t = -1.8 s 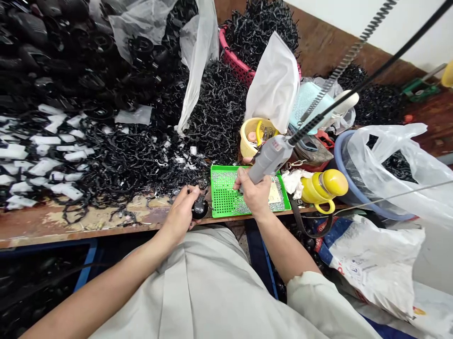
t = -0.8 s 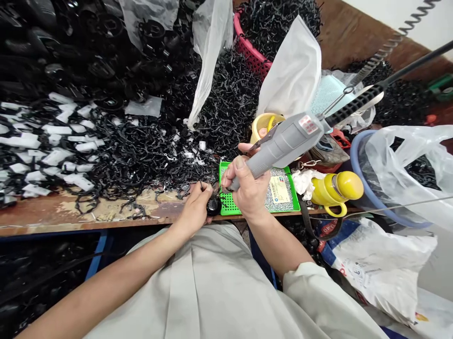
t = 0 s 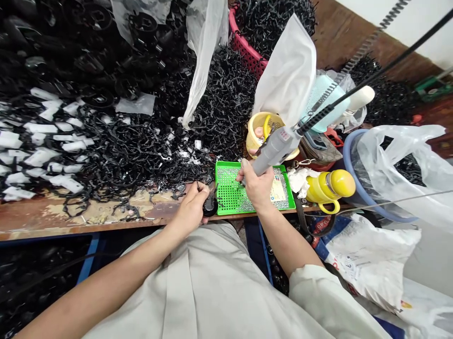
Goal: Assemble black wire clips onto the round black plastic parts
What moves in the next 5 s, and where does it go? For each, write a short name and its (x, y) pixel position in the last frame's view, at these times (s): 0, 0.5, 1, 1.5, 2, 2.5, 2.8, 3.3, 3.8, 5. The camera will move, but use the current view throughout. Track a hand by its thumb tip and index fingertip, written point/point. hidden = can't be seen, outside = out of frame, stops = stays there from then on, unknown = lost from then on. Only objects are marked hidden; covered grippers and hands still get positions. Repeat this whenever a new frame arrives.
grey electric screwdriver: (273, 152) (279, 156) (267, 158) (285, 140) (262, 146) (282, 152) (267, 151) (245, 148) (226, 148) (210, 135)
left hand: (211, 190)/(207, 196) (210, 192)/(209, 197) (212, 193)/(210, 199) (210, 191)/(209, 194) (223, 202)/(212, 193) (223, 203)/(210, 194) (221, 204)/(211, 195) (214, 212)/(209, 196) outside (127, 207)/(127, 211)
right hand: (245, 161)/(250, 153) (246, 163)/(251, 155) (227, 171)/(232, 162) (245, 154)/(249, 146) (234, 158)/(240, 153) (243, 160)/(248, 146) (225, 163)/(229, 152) (212, 164)/(217, 157) (191, 166)/(202, 151) (155, 209)/(155, 214)

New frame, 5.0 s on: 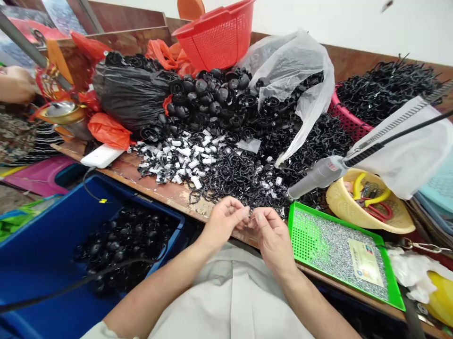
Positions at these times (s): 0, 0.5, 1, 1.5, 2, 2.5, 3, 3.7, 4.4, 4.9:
round black plastic part: hidden hidden hidden hidden hidden hidden hidden hidden (234, 191) (247, 214)
small white and black piece: hidden (201, 179) (248, 209) (257, 214) (251, 210) (256, 215) (255, 219) (239, 195) (231, 213) (246, 233)
left hand: (244, 206)/(238, 208) (207, 185)/(206, 178) (247, 204)/(243, 202) (260, 222)/(255, 209) (252, 218)/(252, 206) (260, 225)/(255, 213) (262, 223)/(263, 217) (244, 198)/(242, 191) (231, 189)/(232, 179) (253, 205)/(255, 208)
right hand: (261, 215)/(256, 219) (260, 222)/(260, 213) (255, 213)/(253, 211) (264, 214)/(263, 212) (260, 217)/(259, 216) (266, 213)/(264, 217) (261, 219)/(256, 219) (240, 199)/(236, 190) (232, 220)/(230, 205) (249, 240)/(244, 225)

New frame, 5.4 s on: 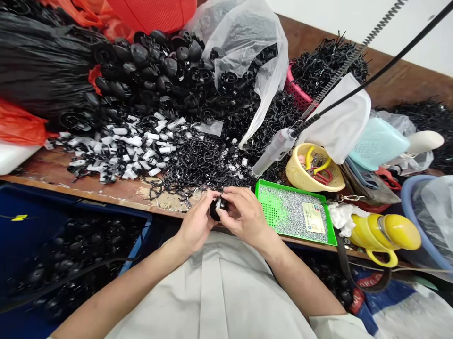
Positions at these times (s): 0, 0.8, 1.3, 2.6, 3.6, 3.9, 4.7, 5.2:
round black plastic part: (219, 208) (171, 201) (174, 208) (201, 219) (214, 219) (219, 224) (209, 206) (211, 208)
black wire clip: hidden hidden hidden (205, 172) (210, 203) (216, 204) (204, 190) (208, 191)
left hand: (212, 193)/(222, 196) (175, 198)/(173, 188) (175, 208)/(171, 197) (205, 217)/(200, 208) (220, 216)/(218, 207) (225, 221)/(222, 211) (212, 195)/(211, 193) (214, 196)/(214, 197)
right hand: (220, 212)/(220, 198) (222, 205)/(216, 199) (203, 214)/(199, 214) (210, 167)/(213, 170) (219, 205)/(228, 214) (225, 207)/(233, 217) (258, 185)/(258, 189) (279, 169)/(279, 173)

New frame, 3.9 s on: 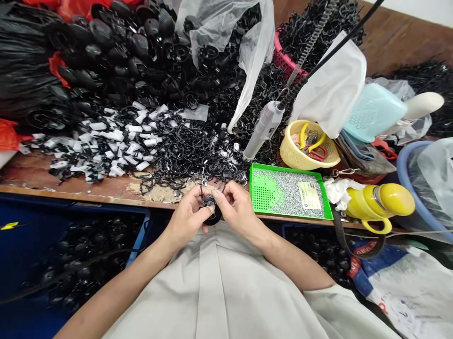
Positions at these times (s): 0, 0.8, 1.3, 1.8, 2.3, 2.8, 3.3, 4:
round black plastic part: (211, 211) (199, 195) (202, 197) (204, 204) (193, 193) (195, 207) stops
black wire clip: (206, 192) (193, 180) (197, 180) (197, 190) hidden hidden hidden hidden
left hand: (217, 208)/(213, 199) (201, 183)/(201, 182) (203, 184)/(205, 185) (200, 192)/(207, 190) (189, 183)/(190, 184) (195, 189)/(197, 192) (191, 187)/(191, 191) (174, 181)/(197, 190)
right hand: (216, 194)/(225, 203) (248, 169)/(250, 173) (270, 150)/(271, 154) (214, 187)/(218, 194) (215, 177)/(213, 179) (202, 206)/(201, 205) (220, 187)/(219, 185) (215, 198)/(219, 182)

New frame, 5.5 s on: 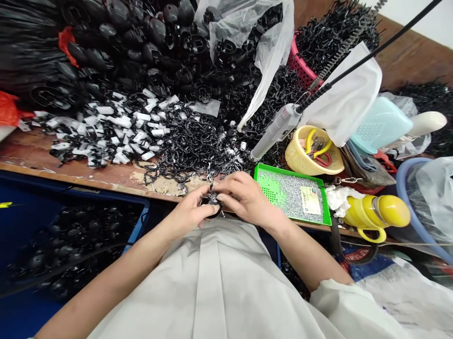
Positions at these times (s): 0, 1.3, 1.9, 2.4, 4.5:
grey electric screwdriver: (275, 131) (288, 114) (314, 167) (302, 151) (275, 155)
round black plastic part: (212, 203) (235, 189) (226, 190) stops
left hand: (220, 207)/(222, 196) (242, 187)/(233, 180) (233, 186)/(224, 182) (232, 188)/(226, 182) (234, 184)/(225, 182)
right hand: (220, 198)/(216, 195) (261, 151)/(268, 132) (264, 176)/(269, 161) (261, 157)/(264, 148) (241, 166)/(244, 160)

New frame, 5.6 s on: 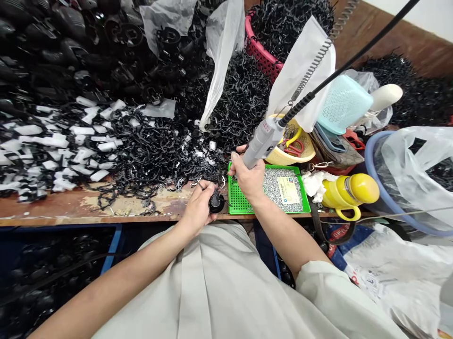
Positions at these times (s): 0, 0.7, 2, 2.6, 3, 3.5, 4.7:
grey electric screwdriver: (261, 143) (284, 145) (269, 141) (279, 144) (283, 150) stops
round black plastic part: (217, 202) (218, 206) (218, 206) (217, 206) (214, 212) (212, 211) (220, 204)
right hand: (232, 154)/(237, 151) (242, 158)/(242, 146) (237, 154)/(243, 146) (244, 153)/(249, 147) (248, 157)/(244, 153) (249, 157)/(246, 152) (254, 158)/(257, 155)

